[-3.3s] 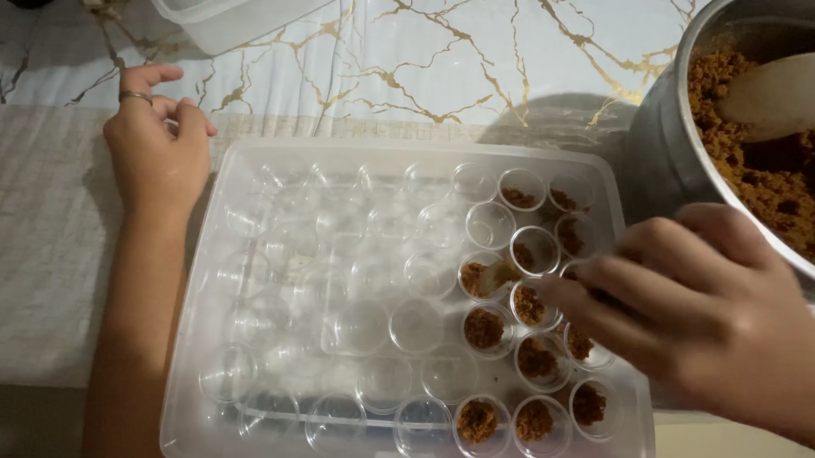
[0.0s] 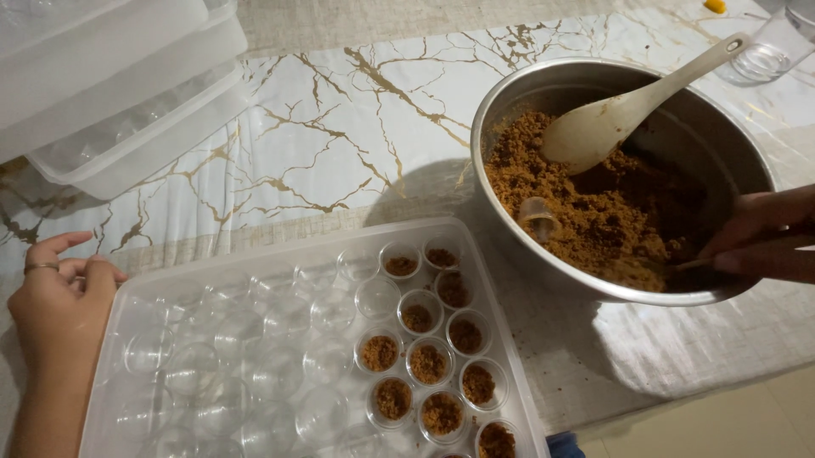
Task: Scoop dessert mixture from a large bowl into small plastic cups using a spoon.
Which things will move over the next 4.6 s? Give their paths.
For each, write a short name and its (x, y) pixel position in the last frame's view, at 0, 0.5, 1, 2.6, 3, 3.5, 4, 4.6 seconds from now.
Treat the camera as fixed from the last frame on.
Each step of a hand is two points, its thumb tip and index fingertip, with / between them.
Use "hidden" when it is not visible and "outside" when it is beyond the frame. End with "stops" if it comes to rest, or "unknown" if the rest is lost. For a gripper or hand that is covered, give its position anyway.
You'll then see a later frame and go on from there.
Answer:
small gold metal spoon: hidden hidden (523, 227) hidden hidden (665, 220) (673, 266) (674, 255)
left hand: (99, 259)/(86, 251) (104, 257)/(92, 243) (170, 264)/(185, 255) (96, 241)/(100, 232) (97, 253)/(101, 242) (112, 261)/(110, 243) (111, 261)/(112, 245) (113, 275)/(116, 263)

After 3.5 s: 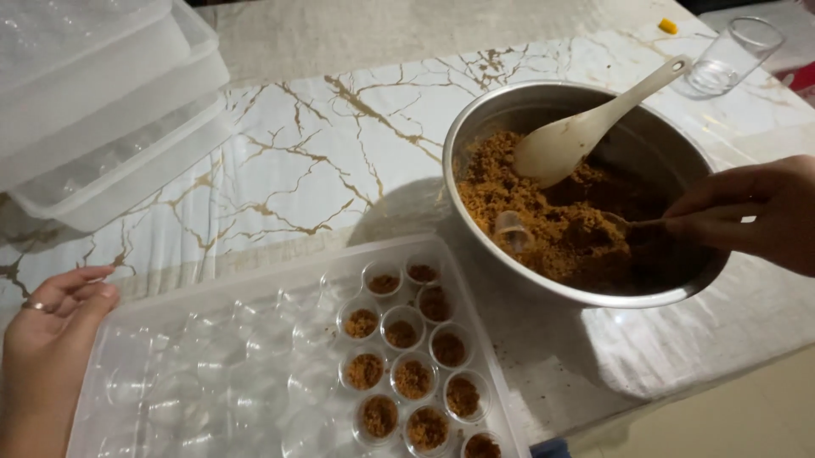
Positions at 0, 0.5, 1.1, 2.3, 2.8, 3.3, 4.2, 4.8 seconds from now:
small gold metal spoon: (639, 225) (650, 268) (649, 258) (674, 248) (682, 303) (572, 296) (365, 282) (377, 281)
left hand: (108, 292)/(106, 274) (106, 291)/(108, 276) (107, 306)/(110, 294) (112, 309)/(134, 302) (135, 320)/(151, 315) (131, 321)/(149, 309) (149, 317)/(167, 310) (151, 317)/(165, 307)
right hand: (680, 227)/(676, 218) (695, 263)/(690, 255) (683, 263)/(667, 252) (784, 239)/(757, 268) outside/(768, 316) unknown

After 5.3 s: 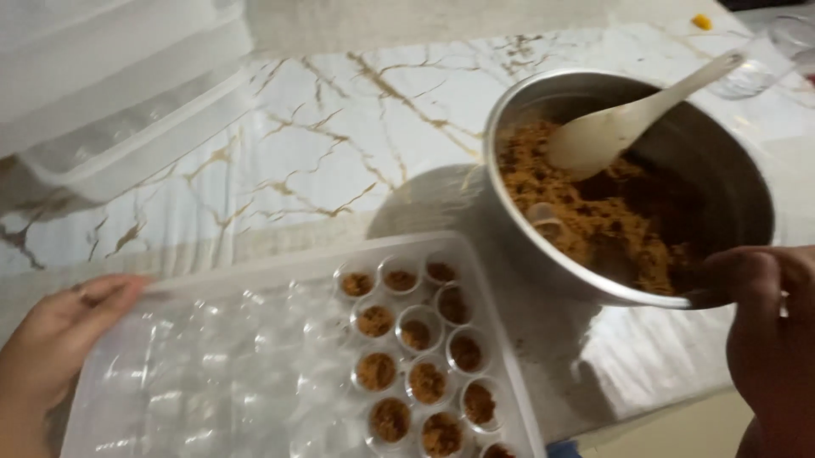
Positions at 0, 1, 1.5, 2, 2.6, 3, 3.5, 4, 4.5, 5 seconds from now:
small gold metal spoon: (675, 267) (688, 245) (615, 304) (546, 360) (440, 449) (512, 370) (577, 298) (629, 241) (667, 173) (656, 207)
translucent plastic tray of small cups: (299, 388) (299, 388) (299, 388) (325, 378) (326, 383) (337, 380) (340, 378) (329, 360) (316, 338) (317, 328)
left hand: (136, 290)/(154, 289) (124, 289)/(150, 293) (140, 269)/(157, 266) (154, 263)/(172, 257) (163, 266)/(182, 269) (170, 267)/(187, 274) (165, 267)/(183, 273) (150, 254)/(163, 257) (160, 248)/(178, 252) (104, 236)/(160, 252)
right hand: (751, 274)/(737, 280) (807, 220)/(769, 237) unknown

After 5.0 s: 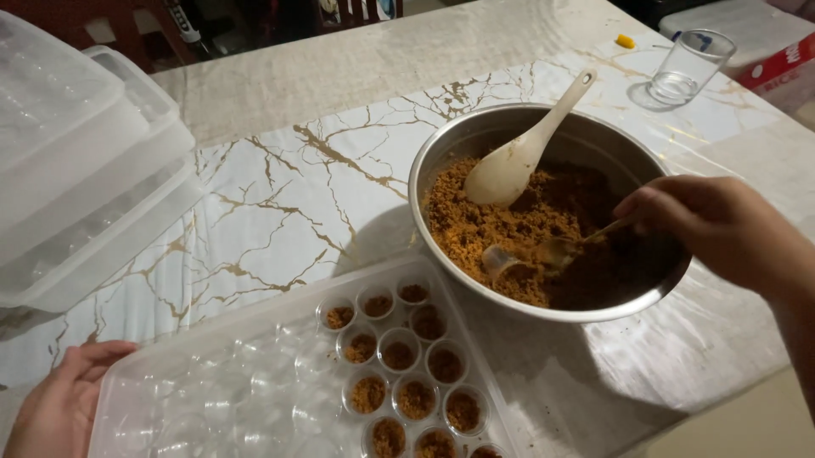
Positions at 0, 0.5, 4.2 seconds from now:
small gold metal spoon: (596, 235) (627, 220) (615, 258)
translucent plastic tray of small cups: (293, 401) (293, 424) (293, 424)
left hand: (67, 346)/(127, 350) (86, 338)/(136, 347) (124, 329)/(157, 328)
right hand: (641, 201)/(626, 213) (699, 191)/(667, 203) (673, 196)/(670, 224)

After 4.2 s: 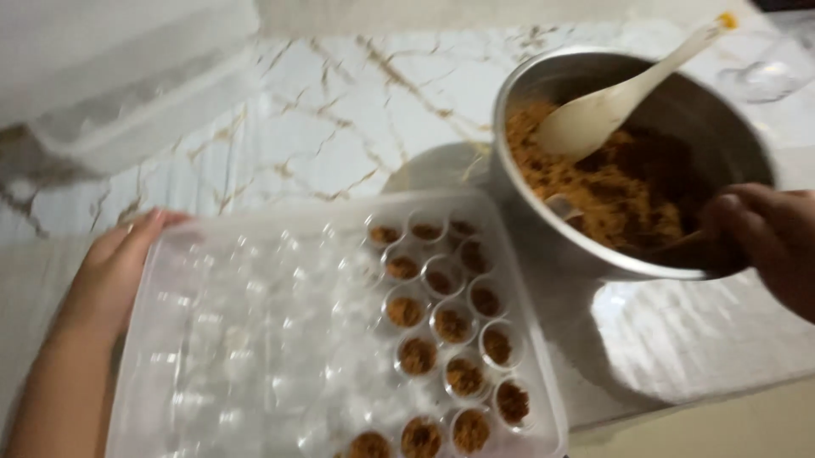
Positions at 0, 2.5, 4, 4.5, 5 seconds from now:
small gold metal spoon: (681, 242) (479, 360) (683, 233) (687, 193) (616, 192)
small clear plastic cup: (564, 210) (564, 210) (564, 210) (564, 210) (565, 190)
right hand: (776, 185)/(758, 217) (545, 313)/(542, 333) (767, 212)/(749, 230) outside/(778, 187) (664, 166)/(655, 176)

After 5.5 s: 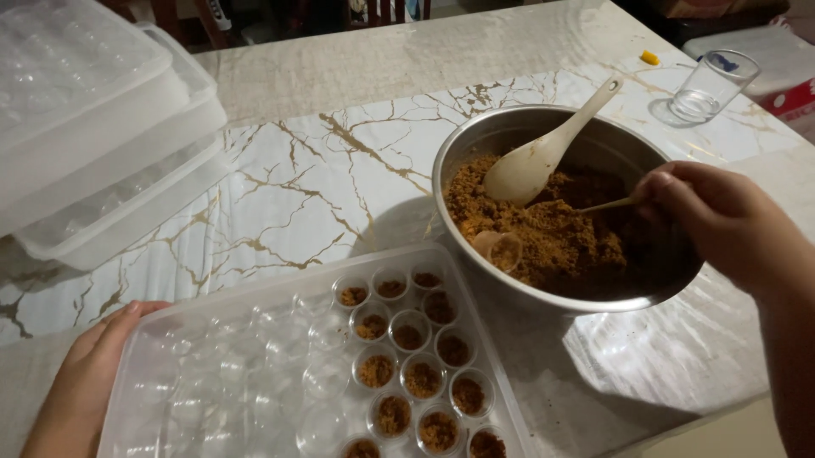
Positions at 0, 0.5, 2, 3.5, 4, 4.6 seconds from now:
small gold metal spoon: (599, 207) (591, 207) (625, 190) (621, 304) (558, 305) hidden
large steel bowl of crumb mixture: (569, 207) (556, 240) (547, 255) (575, 238) (591, 268) (603, 274)
white plastic rice paddle: (551, 145) (551, 145) (551, 157) (599, 244) stops
left hand: (134, 306)/(170, 314) (96, 308)/(105, 298) (515, 200)/(498, 211) (464, 186)/(476, 149) (469, 202)/(477, 170) (417, 188)/(424, 180)
right hand: (659, 181)/(639, 196) (636, 224)/(616, 202) (677, 190)/(663, 187) (662, 313)/(647, 301) (628, 348)/(579, 301) (617, 336)/(544, 313)

